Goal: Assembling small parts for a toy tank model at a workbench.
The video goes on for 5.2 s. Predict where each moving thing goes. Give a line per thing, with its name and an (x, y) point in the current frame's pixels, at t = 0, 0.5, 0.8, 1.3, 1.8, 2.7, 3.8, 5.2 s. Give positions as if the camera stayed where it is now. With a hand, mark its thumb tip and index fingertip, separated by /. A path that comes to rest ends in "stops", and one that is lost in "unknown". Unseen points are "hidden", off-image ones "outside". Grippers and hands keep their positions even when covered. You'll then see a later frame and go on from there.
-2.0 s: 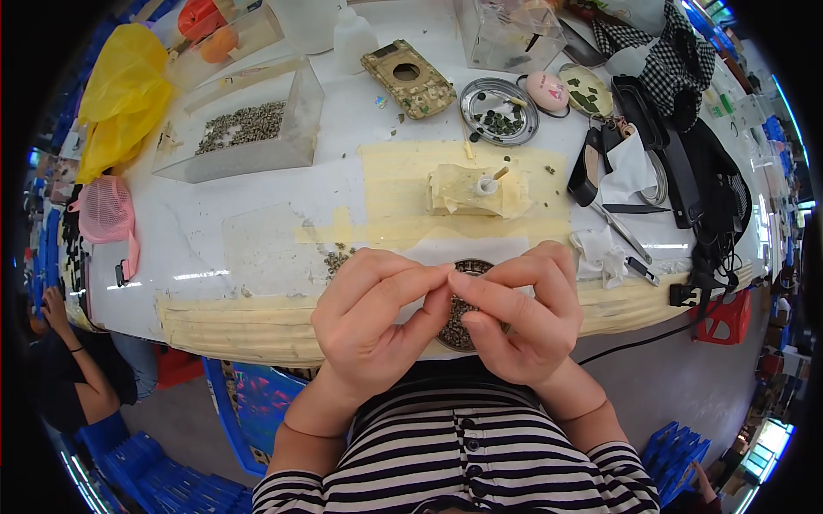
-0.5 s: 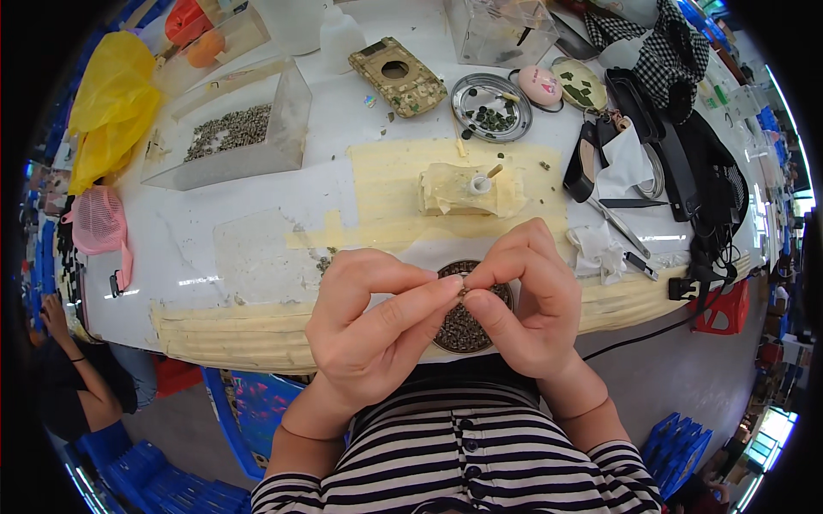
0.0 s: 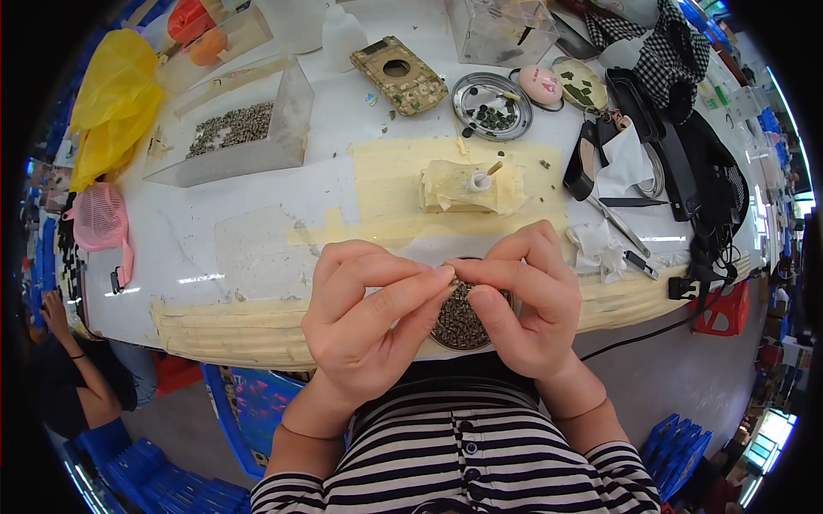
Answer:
needle glue applicator with tan handle: (494, 168) (494, 168) (494, 168) (494, 168) (494, 168) (494, 168) (494, 168) (495, 255)
right hand: (462, 294)/(457, 267) (460, 301)/(464, 275) (454, 300)/(459, 271) (447, 309)/(451, 276) (457, 309)/(463, 271) (469, 286)/(471, 269) (518, 186)/(528, 163) (512, 247)/(498, 234)

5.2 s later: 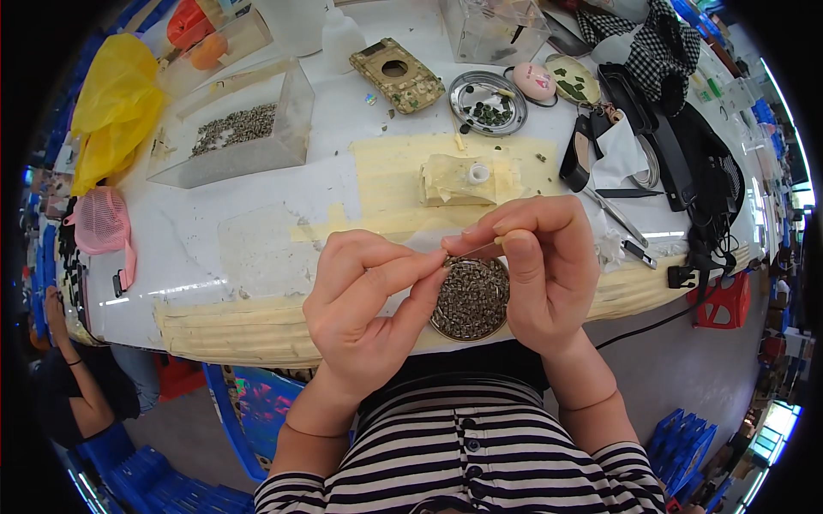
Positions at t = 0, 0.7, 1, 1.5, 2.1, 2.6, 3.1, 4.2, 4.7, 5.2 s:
needle glue applicator with tan handle: (495, 242) (500, 164) (495, 174) stops
tiny olive model part: hidden (447, 260) (437, 257) (452, 272) (452, 281) (446, 274) (449, 265) (443, 268) (456, 273) (454, 276)
right hand: (512, 233)/(497, 222) (509, 161)/(522, 153) (482, 243)/(483, 211) (451, 288)/(451, 273) (450, 295)/(445, 268) (446, 296)/(448, 264) (450, 291)/(458, 266) (450, 297)/(452, 269) (447, 291)/(453, 276) (445, 300)/(450, 269)

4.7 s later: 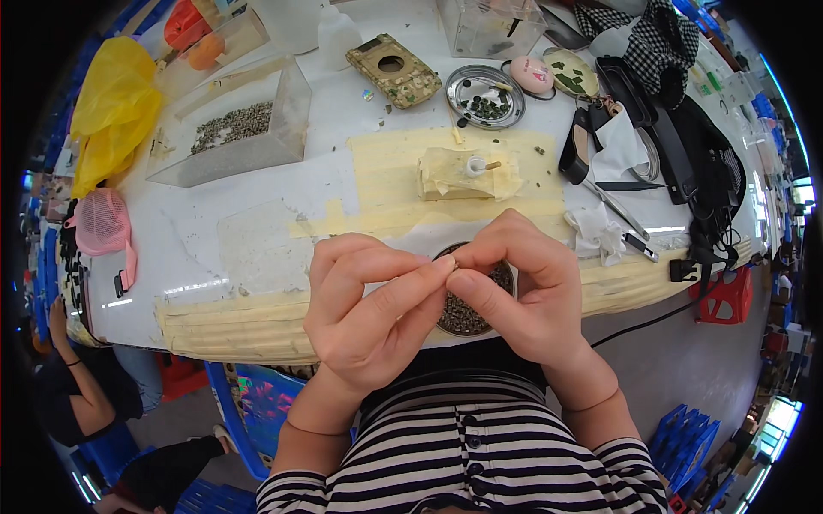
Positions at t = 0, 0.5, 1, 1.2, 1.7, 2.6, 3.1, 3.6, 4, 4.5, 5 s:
right hand: (445, 285)/(451, 270) (443, 295)/(448, 262) (448, 289)/(453, 260) (444, 299)/(450, 276) (444, 290)/(452, 258) (450, 291)/(460, 266) (441, 307)/(450, 274) (442, 290)/(449, 263) (463, 280)/(459, 261) (457, 291)/(453, 256) (464, 277)/(455, 251)

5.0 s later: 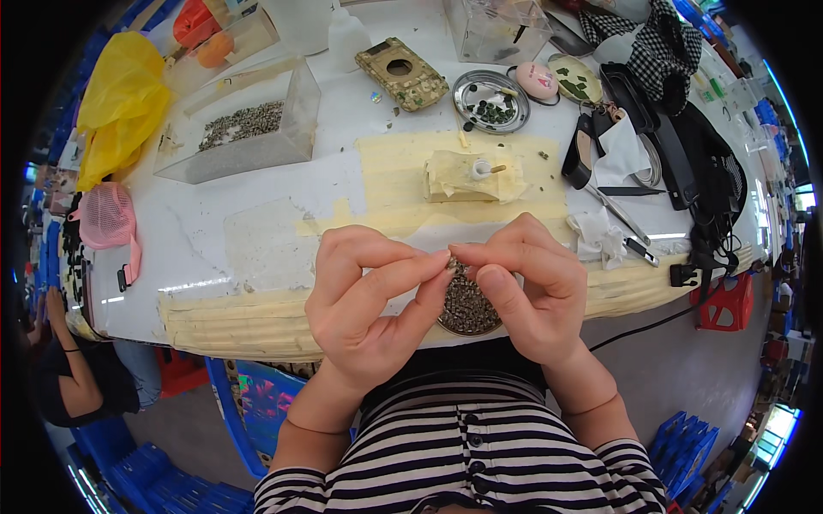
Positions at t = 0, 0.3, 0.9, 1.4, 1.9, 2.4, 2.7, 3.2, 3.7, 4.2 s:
tiny olive model part: (451, 262) (452, 262) (457, 265) (455, 260) (460, 264) (487, 287) hidden hidden hidden hidden
tiny olive model part: hidden hidden hidden hidden hidden hidden hidden hidden (354, 231) (428, 267)
left hand: (438, 271)/(441, 256) (439, 271)/(443, 255) (442, 275)/(451, 258) (440, 271)/(446, 254) (438, 276)/(448, 260) (464, 301)/(477, 286) (468, 301)/(480, 282) (338, 241)/(336, 229) (342, 240)/(341, 237) (418, 277)/(413, 262)
right hand: (469, 277)/(461, 251) (469, 277)/(458, 254) (478, 265)/(463, 260) (475, 280)/(466, 259) (484, 271)/(474, 264) (486, 282)/(495, 275) (520, 270)/(528, 272) (516, 274)/(523, 278) (478, 287)/(486, 282) (450, 281)/(443, 266)

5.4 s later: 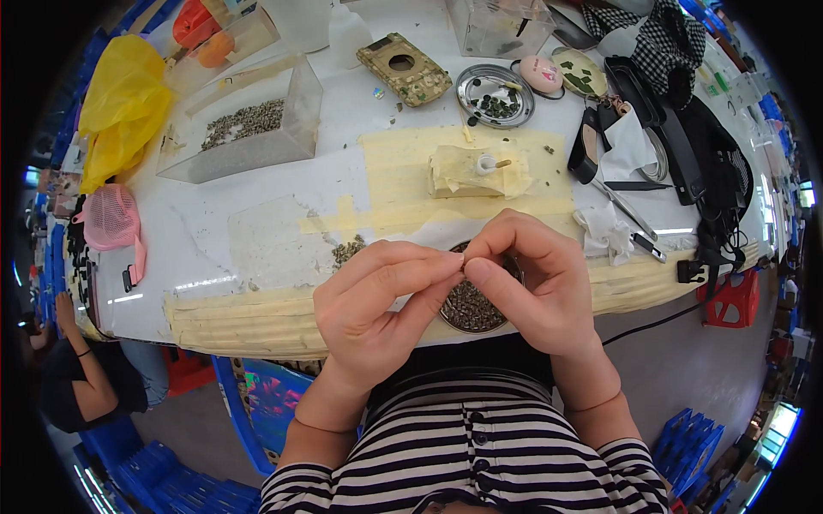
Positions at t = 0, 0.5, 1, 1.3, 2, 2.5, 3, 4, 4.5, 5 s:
needle glue applicator with tan handle: (502, 164) (502, 164) (502, 164) (502, 164) (502, 164) (530, 217) (517, 219) (511, 220) (517, 213) (497, 153)
tiny olive model part: (463, 266) (462, 267) (455, 259) (461, 266) (457, 242) (461, 244) (463, 245) (462, 244) (462, 245) (447, 245)
left hand: (450, 276)/(452, 257) (446, 278)/(447, 260) (437, 270)/(439, 254) (442, 273)/(447, 258) (447, 254)/(446, 239) (447, 254)/(444, 239) (442, 254)/(446, 238) (444, 254)/(446, 239) (445, 256)/(445, 239) (439, 256)/(435, 239)
right hand: (473, 269)/(473, 269) (472, 265)/(470, 264) (476, 274)/(462, 257) (475, 267)/(465, 256) (516, 171)/(523, 152) (535, 213)/(532, 203) (532, 213)/(518, 211) (523, 213)/(515, 212) (536, 200)/(519, 204) (516, 153)/(519, 143)

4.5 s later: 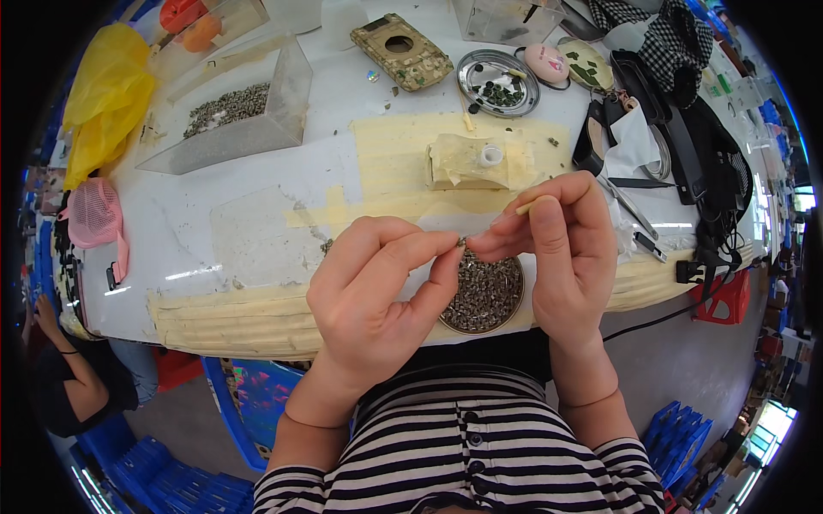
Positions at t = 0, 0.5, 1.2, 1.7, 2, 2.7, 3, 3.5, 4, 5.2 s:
needle glue applicator with tan handle: (523, 209) (504, 145) stops
right hand: (544, 196)/(525, 199) (523, 145)/(527, 134) (469, 258)/(463, 257) (461, 274)/(458, 244) (465, 272)/(463, 242) (460, 280)/(464, 254) (457, 278)/(457, 246) (458, 273)/(460, 244) (450, 287)/(455, 254) (457, 271)/(461, 240)

